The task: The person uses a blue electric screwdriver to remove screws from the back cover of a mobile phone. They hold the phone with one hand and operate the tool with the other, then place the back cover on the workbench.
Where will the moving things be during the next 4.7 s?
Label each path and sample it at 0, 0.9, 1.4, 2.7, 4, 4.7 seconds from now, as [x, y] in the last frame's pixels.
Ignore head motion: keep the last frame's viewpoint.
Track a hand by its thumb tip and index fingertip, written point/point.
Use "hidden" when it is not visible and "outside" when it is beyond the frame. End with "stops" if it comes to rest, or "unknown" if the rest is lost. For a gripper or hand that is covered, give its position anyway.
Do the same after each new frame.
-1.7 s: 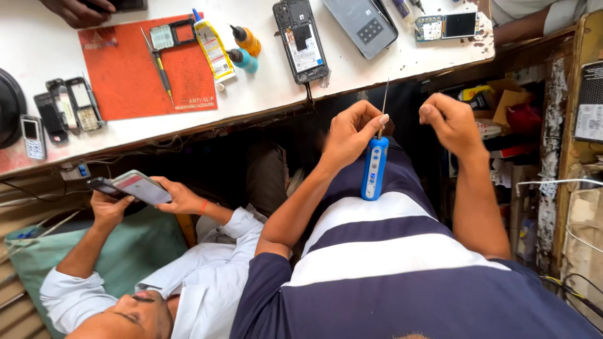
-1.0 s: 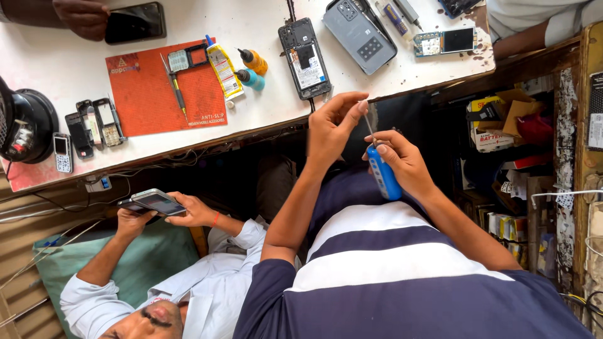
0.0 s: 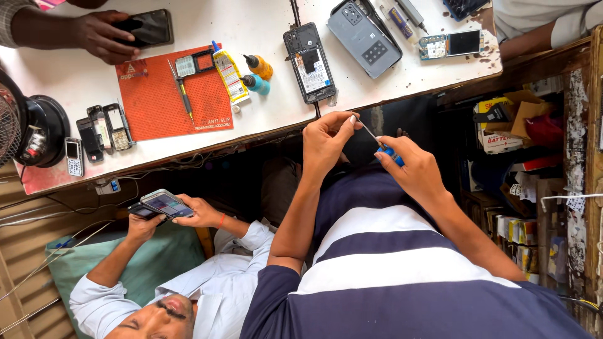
blue electric screwdriver: [392, 157] [396, 184] [399, 185] [400, 181] [423, 192] [417, 198]
left hand: [352, 119]/[356, 114] [353, 123]/[354, 124] [364, 127]/[364, 125] [363, 122]/[367, 119] [366, 124]/[371, 126] [362, 128]/[369, 128]
right hand: [378, 155]/[380, 139] [386, 154]/[372, 155] [385, 153]/[380, 162] [385, 150]/[380, 159] [394, 152]/[399, 168] [393, 159]/[396, 175]

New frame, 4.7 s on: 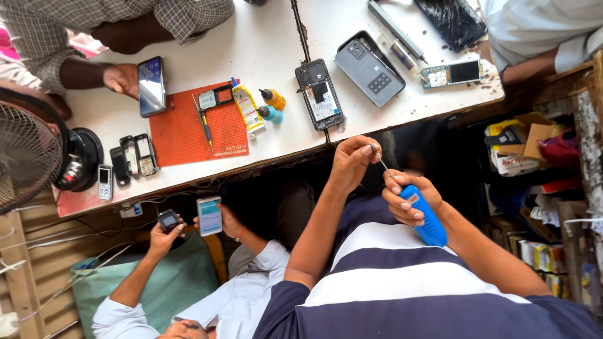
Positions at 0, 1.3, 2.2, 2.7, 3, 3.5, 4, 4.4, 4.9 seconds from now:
blue electric screwdriver: [421, 213] [424, 216] [423, 211] [428, 215] [425, 216] [419, 213] [410, 202] [414, 200] [416, 200]
left hand: [367, 148]/[373, 147] [373, 155]/[376, 160] [367, 152]/[375, 154] [373, 155]/[378, 160] [376, 151]/[384, 153] [377, 148]/[383, 149] [372, 138]/[382, 137] stops
right hand: [396, 175]/[400, 190] [401, 187]/[405, 201] [399, 180]/[403, 196] [403, 184]/[405, 199] [402, 181]/[403, 194] [399, 176]/[401, 189] [397, 164]/[395, 178] [402, 163]/[403, 177] [402, 165]/[403, 179]

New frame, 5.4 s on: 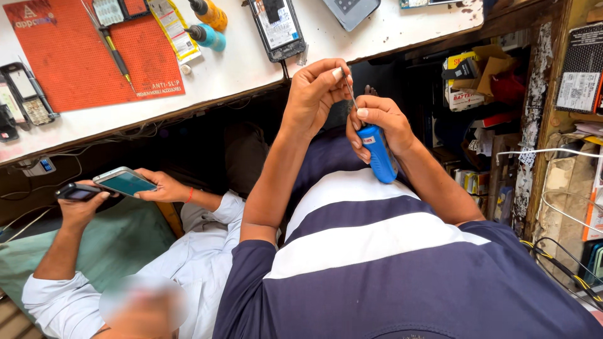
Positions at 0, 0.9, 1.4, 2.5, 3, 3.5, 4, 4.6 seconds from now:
blue electric screwdriver: [376, 151] [374, 151] [388, 152] [384, 153] [382, 158] [388, 161] [392, 164] [392, 167]
left hand: [337, 70]/[347, 70] [340, 70]/[347, 71] [339, 71]/[348, 72] [338, 75]/[344, 77] [336, 76]/[343, 78] [330, 78]/[341, 80] [330, 83]/[341, 83] [330, 85]/[334, 91]
right hand: [362, 110]/[362, 125] [360, 110]/[359, 125] [370, 110]/[374, 128] [367, 113]/[370, 130] [361, 113]/[365, 132] [363, 111]/[373, 132] [367, 119]/[375, 138] [361, 123]/[371, 140]

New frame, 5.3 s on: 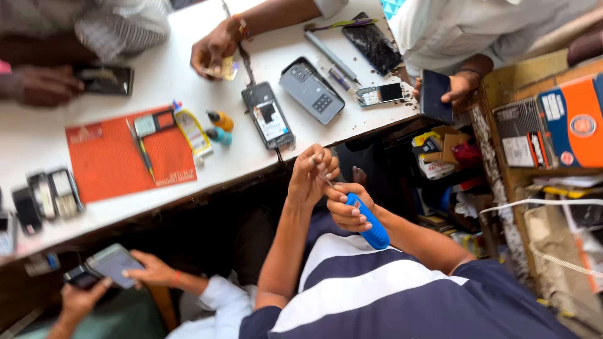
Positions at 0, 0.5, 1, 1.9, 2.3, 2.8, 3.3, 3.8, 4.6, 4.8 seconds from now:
blue electric screwdriver: [367, 219] [357, 226] [330, 220] [341, 218] [346, 217] [348, 216] [343, 217] [340, 215] [341, 218] [338, 220]
left hand: [315, 157]/[318, 160] [293, 161]/[307, 154] [324, 168]/[326, 166] [343, 171]/[343, 174] [345, 174]/[342, 177] [342, 173]/[339, 177] [335, 176]/[333, 178] [336, 173]/[334, 177] stops
right hand: [339, 184]/[348, 198] [333, 187]/[339, 202] [341, 171]/[333, 173] [347, 154]/[342, 153] [345, 160]/[344, 156] [341, 160]/[342, 158] [333, 164]/[339, 158] [338, 161]/[335, 153] [339, 157]/[344, 155] [342, 153]/[346, 150]

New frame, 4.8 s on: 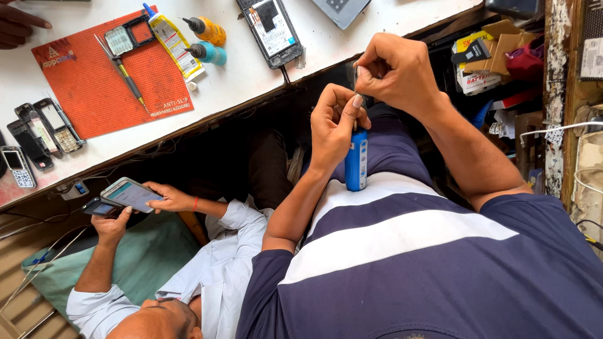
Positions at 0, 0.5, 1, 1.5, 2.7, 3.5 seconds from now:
blue electric screwdriver: [356, 158] [355, 156] [354, 161] [344, 154] [329, 117] [281, 11]
left hand: [359, 98]/[357, 104] [360, 95]/[358, 101] [362, 100]/[362, 106] [339, 96]/[341, 101] [303, 84]/[292, 66] [301, 94]/[301, 86]
right hand: [362, 68]/[368, 62] [368, 57]/[375, 54] [392, 29]/[390, 31] [400, 40]/[396, 53] [339, 130]/[330, 111] [334, 92]/[331, 76]

